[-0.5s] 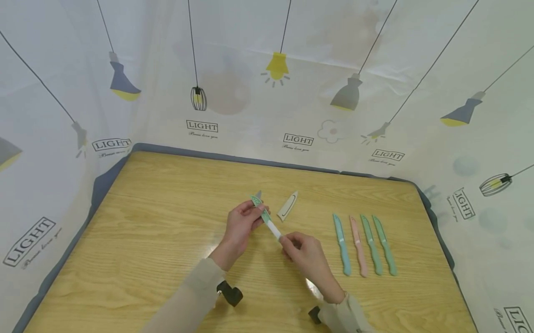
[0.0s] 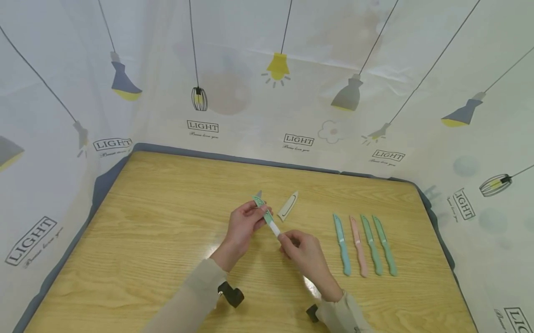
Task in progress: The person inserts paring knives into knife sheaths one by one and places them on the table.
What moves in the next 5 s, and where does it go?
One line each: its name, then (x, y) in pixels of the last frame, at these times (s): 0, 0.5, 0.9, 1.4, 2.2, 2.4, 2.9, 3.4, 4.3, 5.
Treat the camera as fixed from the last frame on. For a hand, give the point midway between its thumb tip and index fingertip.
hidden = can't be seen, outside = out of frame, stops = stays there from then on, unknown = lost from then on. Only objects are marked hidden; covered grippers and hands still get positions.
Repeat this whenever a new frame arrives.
green-handled paring knife: (279, 236) (277, 234) (278, 234) (278, 233) (278, 234) (278, 234) (281, 239) (306, 238) (324, 240) (325, 240)
green knife sheath: (264, 210) (264, 210) (265, 211) (268, 213) (271, 218) (271, 219) (273, 221) (302, 220) (320, 225) (321, 225)
left hand: (267, 203) (268, 204) (269, 205) (272, 207) (274, 212) (275, 212) (277, 214) (264, 206) (256, 203) (279, 204)
right hand: (280, 236) (278, 235) (278, 235) (278, 234) (278, 235) (278, 234) (281, 238) (305, 238) (323, 244) (325, 242)

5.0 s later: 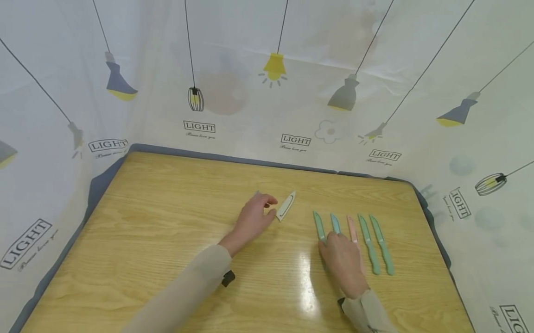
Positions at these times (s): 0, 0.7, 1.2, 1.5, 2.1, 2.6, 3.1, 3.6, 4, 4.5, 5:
white knife sheath: (286, 206) (289, 203) (287, 203) (288, 185) (255, 179) (218, 187) (195, 195) (194, 200) (196, 203) (208, 204) (225, 205)
white-handled paring knife: (250, 203) (250, 203) (250, 203) (250, 203) (250, 203) (250, 203) (233, 220) (231, 220) (231, 223) (233, 224) (249, 224)
left hand: (277, 204) (289, 203) (283, 205) (286, 192) (260, 176) (226, 185) (203, 194) (202, 199) (204, 202) (214, 203) (230, 205)
right hand: (322, 242) (323, 234) (320, 235) (319, 234) (286, 234) (252, 227) (240, 227) (239, 225) (243, 227) (246, 231) (258, 233)

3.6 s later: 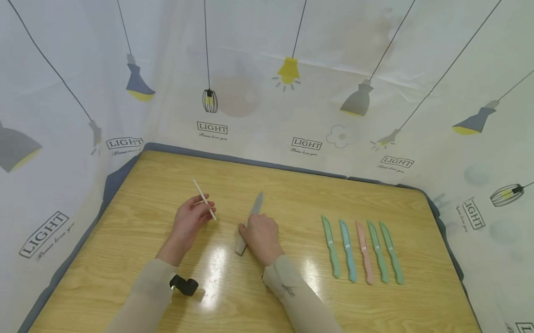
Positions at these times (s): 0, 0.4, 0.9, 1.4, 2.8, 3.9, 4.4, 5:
white knife sheath: (205, 200) (207, 202) (219, 204) (235, 205) (252, 211) (247, 208) (249, 207) (251, 207)
white-handled paring knife: (250, 221) (249, 223) (254, 224) (267, 228) (294, 240) (294, 247) (290, 250) (291, 252)
left hand: (212, 198) (215, 202) (224, 203) (239, 206) (259, 205) (250, 200) stops
right hand: (248, 226) (251, 228) (255, 232) (267, 235) (295, 244) (296, 248) (293, 253) (292, 253)

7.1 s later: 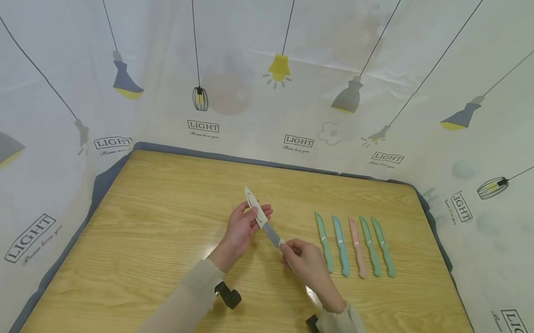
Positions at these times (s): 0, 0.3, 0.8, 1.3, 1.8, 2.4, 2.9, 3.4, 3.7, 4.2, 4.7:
white knife sheath: (256, 208) (257, 208) (258, 209) (258, 210) (260, 210) (263, 211) (266, 211) (276, 214) (285, 219) (291, 222) (294, 223)
white-handled paring knife: (279, 243) (279, 241) (278, 238) (276, 235) (275, 233) (275, 230) (276, 230) (284, 239) (291, 244) (295, 243) (296, 244)
left hand: (259, 202) (260, 203) (261, 203) (261, 204) (262, 205) (265, 206) (268, 206) (278, 211) (276, 211) (262, 206) (253, 206)
right hand: (281, 244) (281, 241) (278, 238) (277, 236) (276, 233) (275, 229) (276, 229) (284, 241) (291, 247) (295, 246) (297, 246)

